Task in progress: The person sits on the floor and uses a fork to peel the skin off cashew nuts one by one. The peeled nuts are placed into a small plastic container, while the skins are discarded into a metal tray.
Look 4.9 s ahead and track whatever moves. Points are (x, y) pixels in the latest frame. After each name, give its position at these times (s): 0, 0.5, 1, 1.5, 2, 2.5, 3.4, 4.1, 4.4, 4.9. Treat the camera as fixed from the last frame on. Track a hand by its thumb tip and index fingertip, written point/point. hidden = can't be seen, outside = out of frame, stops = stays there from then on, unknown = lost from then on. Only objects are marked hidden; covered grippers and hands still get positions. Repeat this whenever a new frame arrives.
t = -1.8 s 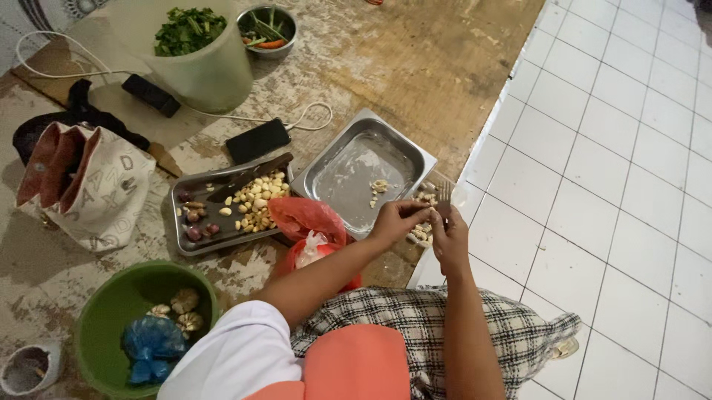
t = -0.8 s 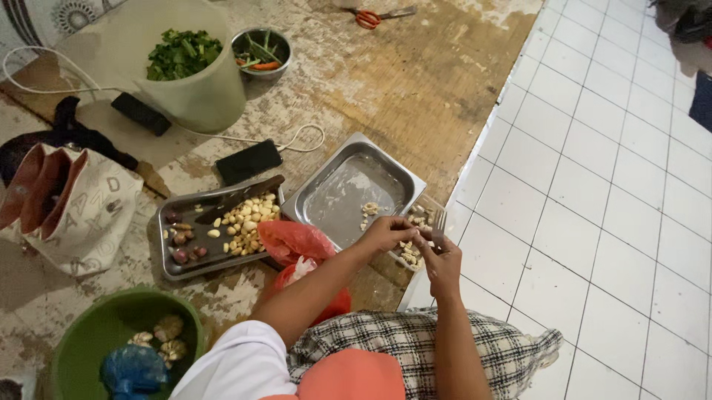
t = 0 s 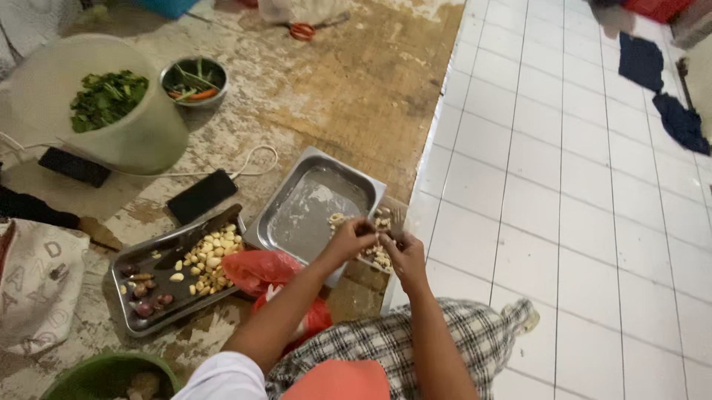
metal fork: (398, 231) (408, 231) (418, 236) (416, 232) (418, 237) (416, 238) (413, 236) (414, 234) (414, 239) (412, 242)
small pale cashew piece: (380, 233) (388, 227) (400, 233) (413, 227) (420, 230) (415, 226) hidden hidden hidden hidden
left hand: (376, 238)/(374, 235) (384, 229)/(384, 221) (395, 236)/(395, 230) (412, 225)/(409, 220) (421, 231)/(421, 224) (417, 224)/(419, 218) (413, 225)/(409, 222) (414, 231)/(418, 223) (412, 229)/(413, 223) (408, 230)/(406, 226)
right hand: (383, 234)/(383, 231) (392, 235)/(391, 229) (401, 238)/(399, 235) (413, 236)/(403, 239) (421, 233)/(412, 254) (412, 233)/(402, 247) (407, 233)/(399, 238) (415, 230)/(408, 256) (408, 230)/(399, 244) (400, 235)/(397, 252)

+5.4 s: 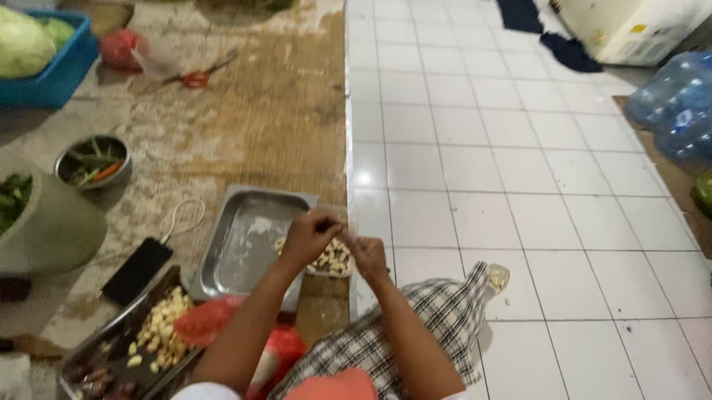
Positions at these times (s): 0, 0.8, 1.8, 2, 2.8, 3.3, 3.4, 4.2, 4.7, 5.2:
right hand: (349, 236)/(356, 258) (347, 235)/(350, 251) (351, 231)/(357, 255) (346, 235)/(342, 249) (345, 235)/(338, 246) (348, 229)/(350, 251) (359, 222)/(352, 248) (365, 223)/(353, 250) (361, 227)/(357, 254) (359, 228)/(355, 253)

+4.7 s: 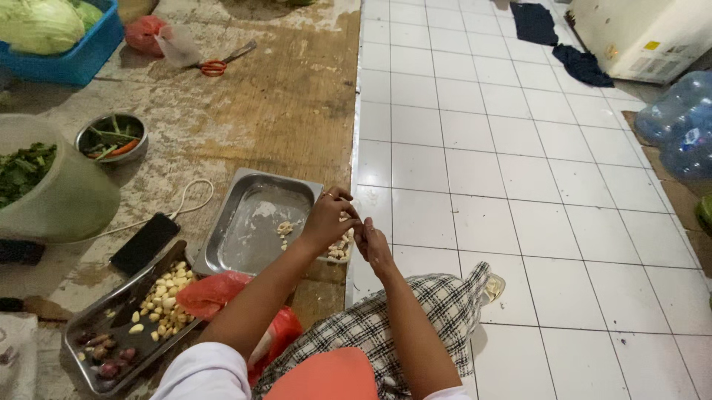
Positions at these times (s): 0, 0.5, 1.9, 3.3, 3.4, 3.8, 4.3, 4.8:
left hand: (358, 221)/(352, 217) (358, 211)/(352, 207) (358, 216)/(350, 212) (356, 209)/(351, 207) (358, 212)/(351, 209) (358, 215)/(350, 211) (358, 208)/(351, 206) (351, 208)/(346, 208)

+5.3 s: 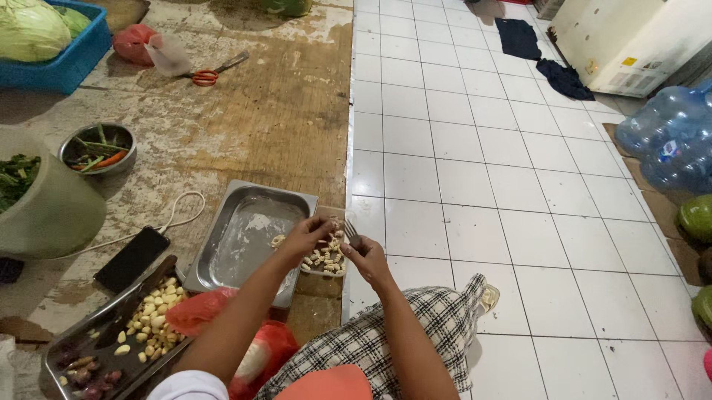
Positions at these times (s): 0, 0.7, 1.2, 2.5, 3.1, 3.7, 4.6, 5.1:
left hand: (331, 222)/(336, 226) (340, 240)/(339, 237) (343, 243)/(343, 243) (300, 231)/(300, 227) (283, 260)/(275, 247) (287, 252)/(282, 244) (288, 242)/(287, 240) (279, 249)/(278, 250)

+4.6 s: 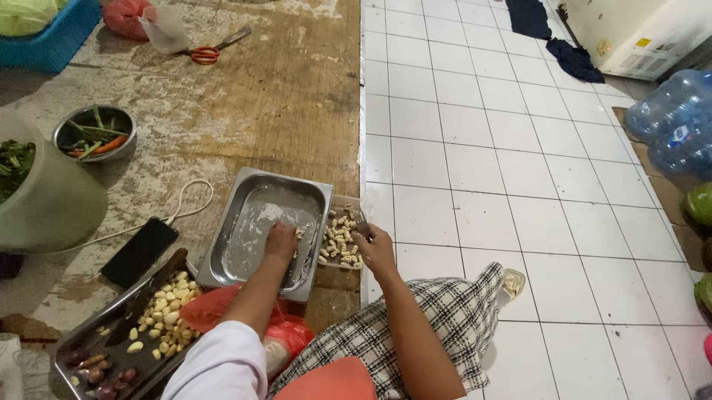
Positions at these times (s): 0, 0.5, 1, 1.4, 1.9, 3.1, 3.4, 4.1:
metal fork: (363, 228) (360, 228) (359, 231) (350, 236) (356, 231) stops
small pale cashew piece: hidden hidden (292, 239) (335, 240) (339, 241) (343, 238) (341, 244) (341, 236)
left hand: (295, 233)/(293, 231) (286, 240)/(284, 240) (297, 242)/(295, 233) (333, 238)/(332, 238) (335, 243)/(336, 237) (339, 242)/(340, 239) (340, 244)/(343, 245) (341, 238)/(344, 239)
right hand: (353, 234)/(354, 231) (352, 237)/(353, 234) (347, 239)/(350, 234) (336, 252)/(340, 240) (339, 247)/(342, 240) (343, 241)/(347, 235) (341, 246)/(341, 242) (345, 239)/(346, 231)

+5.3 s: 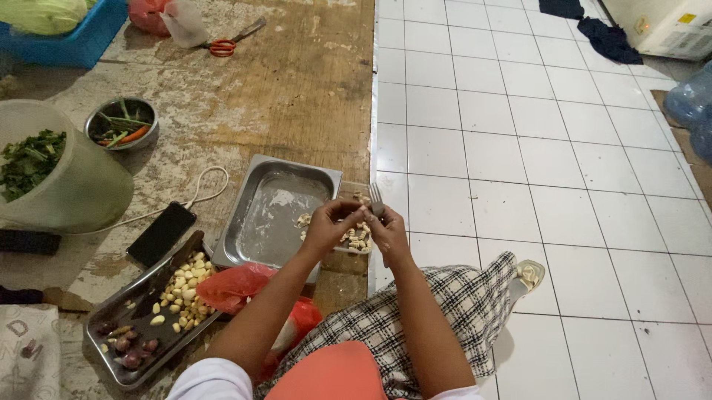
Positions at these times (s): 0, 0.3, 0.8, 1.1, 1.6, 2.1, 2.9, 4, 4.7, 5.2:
metal fork: (377, 206) (379, 206) (385, 208) (386, 208) (371, 203) (373, 203) (371, 215) (362, 214) (367, 218) (368, 218)
small pale cashew piece: (364, 209) (363, 210) (366, 208) (365, 211) (366, 194) (368, 194) (368, 209) (355, 206) stops
left hand: (359, 213)/(358, 206) (359, 214)/(357, 209) (363, 209)/(364, 203) (364, 213)/(365, 207) (363, 189)/(362, 188) (366, 192)/(365, 190) (364, 210)/(370, 205) (351, 203)/(353, 196) (353, 208)/(352, 204) (353, 209)/(351, 207)
right hand: (366, 212)/(363, 212) (364, 215)/(365, 205) (367, 214)/(367, 211) (367, 214)/(366, 213) (371, 209)/(363, 212) (374, 208)/(364, 214) (372, 208)/(376, 233) (363, 216)/(354, 224) (357, 216)/(371, 242) (354, 218)/(369, 241)

